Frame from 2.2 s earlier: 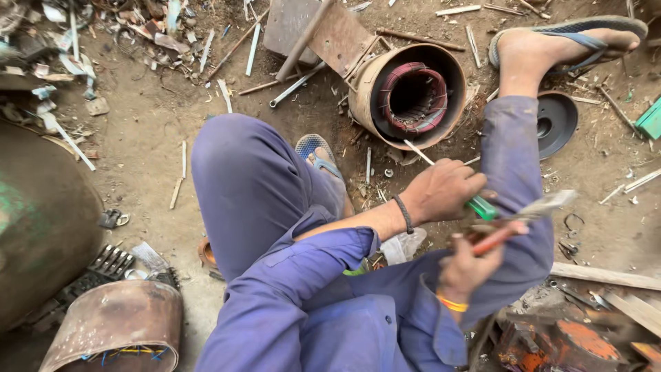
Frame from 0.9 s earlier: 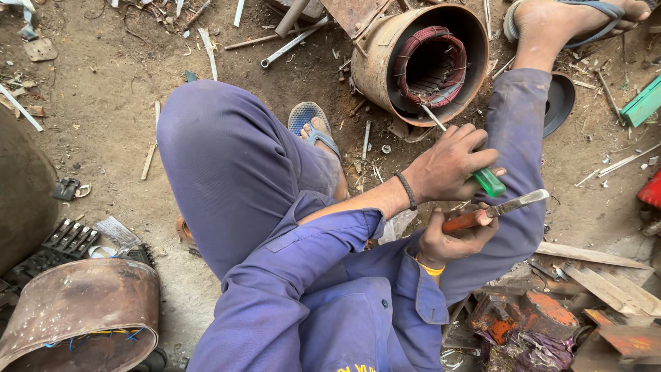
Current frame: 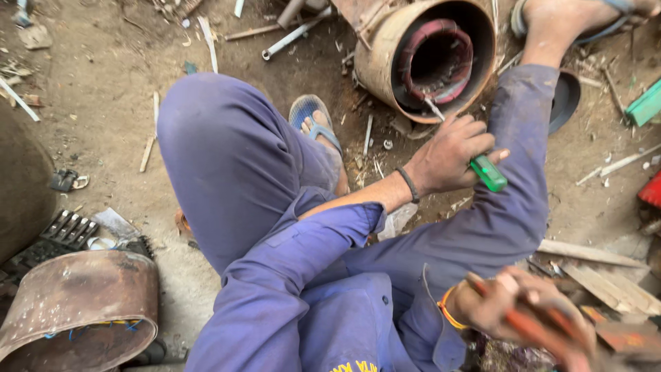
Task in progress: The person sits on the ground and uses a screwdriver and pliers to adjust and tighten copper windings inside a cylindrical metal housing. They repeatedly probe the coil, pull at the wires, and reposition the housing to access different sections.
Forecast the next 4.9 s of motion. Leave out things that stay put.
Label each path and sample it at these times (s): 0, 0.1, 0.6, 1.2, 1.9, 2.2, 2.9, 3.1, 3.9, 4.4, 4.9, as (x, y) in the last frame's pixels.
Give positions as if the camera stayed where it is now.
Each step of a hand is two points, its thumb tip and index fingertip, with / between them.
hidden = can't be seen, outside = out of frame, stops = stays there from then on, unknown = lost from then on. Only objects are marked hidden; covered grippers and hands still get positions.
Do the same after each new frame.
green-handled screwdriver: (475, 158) (476, 160) (485, 182) (469, 167) (467, 172) (494, 175) (470, 158) (469, 158) (439, 92) (441, 88) (433, 91)
red-handled pliers: (547, 331) (528, 324) (516, 205) (484, 206) (517, 235) (517, 197) (492, 193) (491, 193) (508, 209) (547, 244) (538, 248)
cylindrical motor housing with copper windings: (427, 60) (427, 60) (427, 60) (427, 60) (427, 60) (427, 60) (427, 60) (427, 60) (445, 64) (436, 63) (424, 59)
left hand: (504, 158)/(483, 155) (504, 159)/(483, 156) (513, 185)/(496, 180) (494, 161)/(477, 161) (487, 176)/(477, 169) (515, 187)/(507, 174) (492, 160)/(477, 155) (488, 159)/(476, 153) (438, 91)/(450, 89) (440, 89)/(447, 86) (431, 87)/(444, 78)
right hand: (530, 279)/(593, 311) (496, 258)/(554, 280) (460, 196)/(500, 197) (432, 200)/(465, 202) (451, 212)/(484, 217) (451, 197)/(496, 181) (433, 189)/(468, 186) (431, 188)/(465, 186) (455, 207)/(488, 201) (503, 237)/(528, 235) (495, 240)/(522, 239)

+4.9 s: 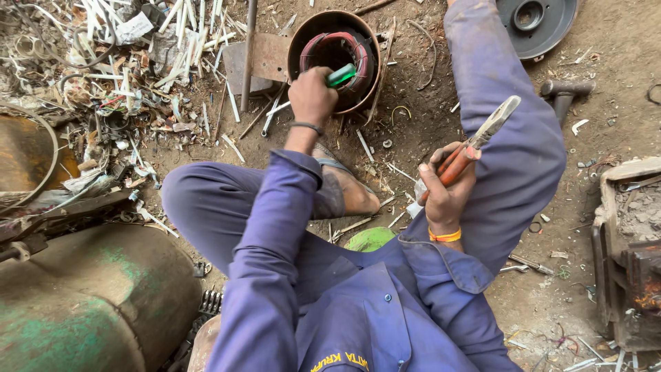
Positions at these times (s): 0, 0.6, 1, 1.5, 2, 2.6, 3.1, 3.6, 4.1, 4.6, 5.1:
green-handled screwdriver: (329, 83) (327, 79) (313, 75) (301, 77) (298, 71) (302, 70) (323, 69) (278, 67) (322, 97) (327, 105) (330, 116)
red-handled pliers: (470, 151) (416, 146) (409, 137) (405, 139) (400, 141) (392, 143) (377, 72) (412, 128) (390, 135) (410, 130) (419, 131)
left hand: (324, 82)/(331, 69) (331, 83)/(334, 76) (310, 74)/(317, 64) (324, 68)/(317, 91) (312, 64)/(319, 71) (310, 61)/(316, 66) (331, 67)/(328, 75) (289, 60)/(290, 71) (313, 92)/(318, 95) (337, 111)/(324, 110) (332, 122)/(325, 116)
right hand: (422, 164)/(447, 150) (393, 174)/(404, 155) (383, 168)/(392, 151) (381, 167)/(388, 155) (377, 170)/(385, 157) (369, 171)/(380, 156) (343, 109)/(344, 91) (379, 161)/(404, 136) (365, 168)/(386, 144) (383, 162)/(402, 146) (391, 166)/(412, 152)

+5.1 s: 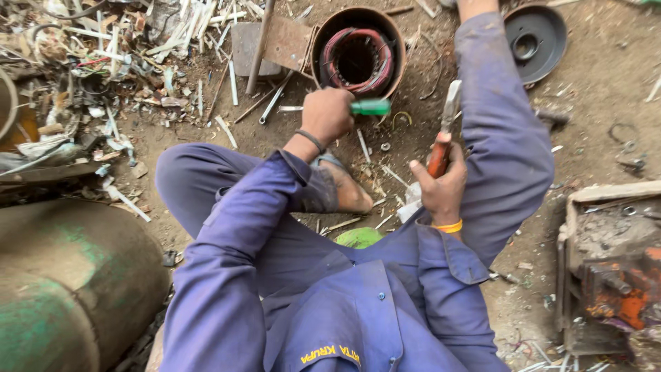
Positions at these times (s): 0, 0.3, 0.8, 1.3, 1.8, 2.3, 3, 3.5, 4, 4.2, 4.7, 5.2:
green-handled screwdriver: (351, 107) (304, 71) (341, 69) (336, 77) (323, 28) (333, 34) (333, 37) (340, 38) (348, 49) (361, 48) (366, 55) (352, 44)
red-handled pliers: (445, 131) (437, 135) (431, 132) (433, 129) (440, 127) (429, 127) (431, 129) (430, 129) (435, 74) (364, 47) (382, 53) (505, 109)
left hand: (352, 114)/(345, 107) (317, 70)/(314, 68) (338, 70)/(353, 51) (333, 74)/(331, 77) (336, 36)/(335, 44) (350, 36)/(349, 44) (355, 32)/(358, 35) (358, 35)/(359, 40) (360, 49)/(347, 60) (367, 47)/(360, 55) (369, 56)/(359, 64) (365, 44)/(357, 51)
right hand: (413, 162)/(434, 151) (406, 164)/(427, 151) (401, 162)/(421, 150) (404, 159)/(424, 149) (406, 158)/(426, 146) (399, 159)/(419, 147) (400, 159)/(419, 145) (399, 159)/(419, 145) (392, 107)/(422, 86) (373, 87)/(384, 49) (369, 97)/(399, 53) (444, 103)/(491, 93)

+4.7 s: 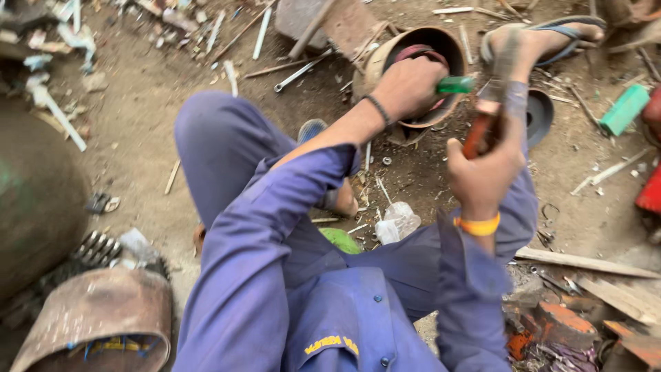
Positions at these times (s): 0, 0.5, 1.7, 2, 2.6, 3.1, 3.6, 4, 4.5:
green-handled screwdriver: (442, 85) (441, 71) (442, 80) (454, 42) (444, 57) (445, 66) (440, 61) (437, 65) (435, 33)
red-handled pliers: (492, 101) (623, 208) (516, 120) (514, 164) (509, 159) (524, 139) (599, 126) (505, 85) (517, 146)
left hand: (446, 87)/(430, 89) (456, 78)/(439, 78) (445, 80)/(435, 80) (481, 41)/(448, 54) (470, 55)/(440, 66) (449, 70)/(435, 76) (450, 73)/(434, 72) (440, 69)/(434, 66) (470, 25)/(434, 43)
right hand: (461, 134)/(503, 107) (566, 180)/(605, 188) (462, 143)/(502, 121) (461, 171)/(501, 162) (459, 168)/(487, 165) (479, 157)/(513, 150) (533, 119)/(580, 103) (464, 118)/(508, 85) (463, 157)/(492, 153)

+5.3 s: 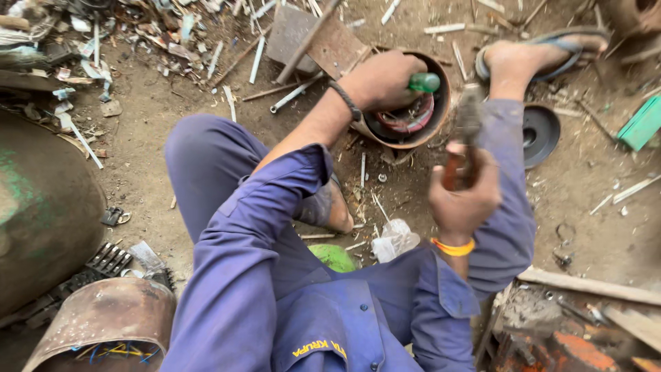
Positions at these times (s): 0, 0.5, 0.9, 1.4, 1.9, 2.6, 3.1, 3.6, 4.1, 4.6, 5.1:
green-handled screwdriver: (418, 83) (413, 77) (404, 73) (402, 71) (427, 65) (435, 55) outside (438, 34) (442, 59) (410, 73) (404, 95)
red-handled pliers: (462, 139) (540, 165) (477, 139) (508, 178) (507, 170) (449, 57) (504, 183) (507, 171) stops
left hand: (416, 92)/(416, 84) (415, 90)/(408, 88) (419, 77)/(410, 77) (427, 70)/(411, 75) (437, 75)/(419, 77) (437, 71)/(434, 68) (498, 18)/(471, 18) (461, 49)/(441, 49) (443, 60)/(438, 57) (410, 64)/(399, 70) (391, 100)/(390, 100)
right hand: (444, 166)/(475, 153) (474, 151)/(545, 137) (433, 158)/(472, 137) (452, 186)/(484, 183) (462, 182)/(495, 178) (469, 107)/(487, 90) (454, 191)/(482, 185) (459, 182)/(484, 180) stops

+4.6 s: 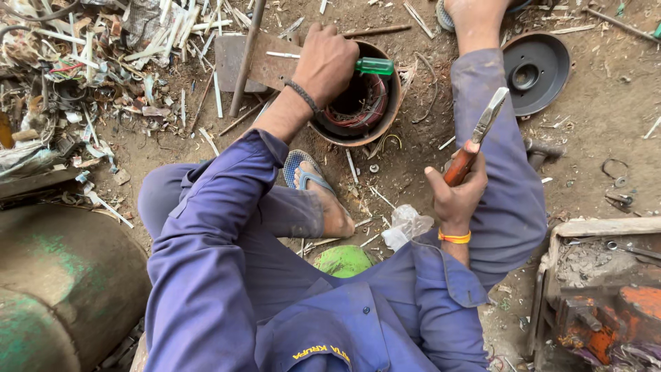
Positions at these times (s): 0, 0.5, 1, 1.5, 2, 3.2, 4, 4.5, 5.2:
green-handled screwdriver: (351, 64) (354, 89) (346, 54) (354, 61) (352, 64) (376, 51) (386, 29) (399, 52) (385, 58)
red-handled pliers: (473, 143) (474, 141) (468, 141) (464, 142) (472, 142) (445, 140) (448, 141) (458, 82) (518, 123)
left hand: (348, 56)/(340, 65) (341, 99)/(342, 98) (361, 59)/(361, 66) (368, 62)/(359, 74) (361, 73)/(358, 81) (407, 43)/(382, 53) (395, 38)/(390, 16) (400, 65)/(404, 51) (390, 61)/(404, 43)
right hand: (429, 167)/(456, 156) (429, 168)/(455, 159) (426, 169)/(450, 157) (424, 169)/(448, 157) (429, 169)/(455, 156) (414, 169)/(437, 157) (416, 171)/(439, 158) (435, 126)/(466, 98) (429, 152)/(471, 135)

